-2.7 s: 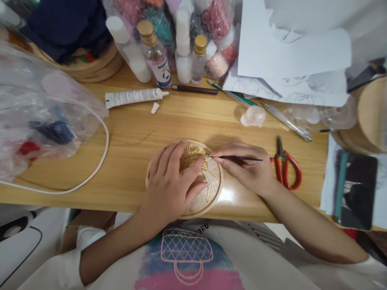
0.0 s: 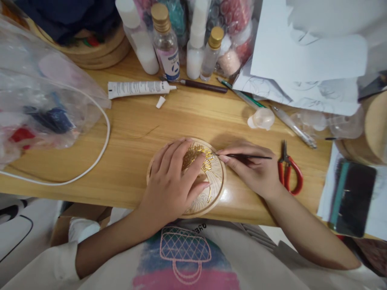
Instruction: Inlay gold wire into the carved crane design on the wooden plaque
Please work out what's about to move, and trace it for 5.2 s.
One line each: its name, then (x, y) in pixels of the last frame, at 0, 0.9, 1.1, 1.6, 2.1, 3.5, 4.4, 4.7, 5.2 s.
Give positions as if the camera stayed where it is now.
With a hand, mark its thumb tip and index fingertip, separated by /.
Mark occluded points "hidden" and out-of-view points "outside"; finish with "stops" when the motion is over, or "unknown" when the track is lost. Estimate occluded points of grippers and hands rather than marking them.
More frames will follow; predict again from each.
black tweezers: (243, 155) (245, 155) (245, 156) (243, 157) (248, 154) hidden (265, 134) stops

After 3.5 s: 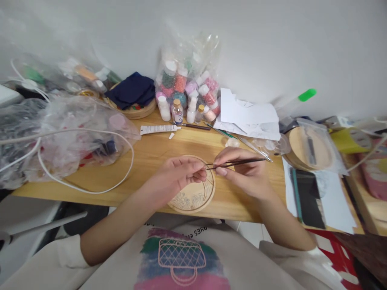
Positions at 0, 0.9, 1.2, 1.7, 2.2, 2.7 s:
black tweezers: (237, 163) (228, 149) stops
left hand: (206, 165)/(204, 169) (176, 170)/(171, 178) (182, 172)/(175, 178) (182, 173)/(181, 180) (193, 195)/(188, 192) (204, 188)/(199, 194)
right hand: (216, 170)/(215, 165) (217, 152)/(217, 150) stops

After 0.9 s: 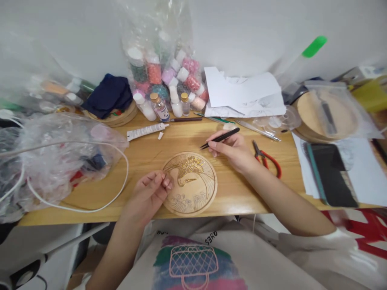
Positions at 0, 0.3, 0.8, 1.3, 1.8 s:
left hand: (163, 176)/(162, 183) (170, 176)/(166, 183) (168, 178)/(171, 185) (184, 201)/(180, 198) (193, 193)/(191, 200)

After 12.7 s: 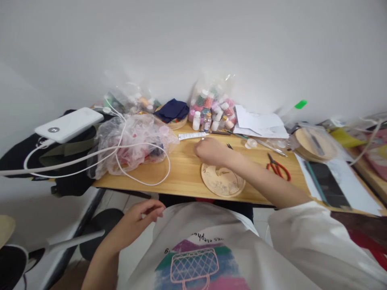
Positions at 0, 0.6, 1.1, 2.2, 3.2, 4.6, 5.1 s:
thin gold wire piece: hidden (197, 180) (226, 174) (230, 166) (225, 166) stops
left hand: (161, 207)/(163, 211) (202, 177)/(195, 195) (225, 169)/(222, 181) (229, 164)/(228, 175) (229, 164)/(230, 175) (231, 166)/(233, 175) (231, 163)/(227, 174)

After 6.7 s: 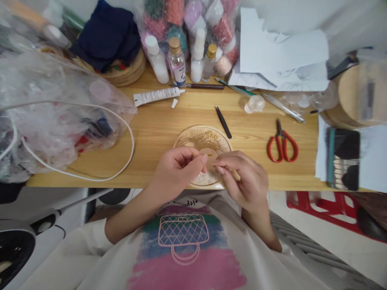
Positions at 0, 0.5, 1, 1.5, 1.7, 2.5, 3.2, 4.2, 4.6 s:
thin gold wire piece: (205, 164) (204, 160) (200, 143) (203, 166) (200, 178) (217, 164) (220, 134) stops
left hand: (209, 157)/(203, 174) (209, 158)/(203, 177) (209, 165)/(201, 183) (204, 163)/(200, 181) (203, 173)/(197, 190) (210, 173)/(213, 171) (214, 139)/(216, 141) stops
right hand: (218, 168)/(212, 167) (220, 172)/(212, 170) (218, 178)/(216, 178) (214, 176)/(212, 175) (213, 185)/(210, 191) (222, 168)/(222, 169) (228, 136)/(223, 136) stops

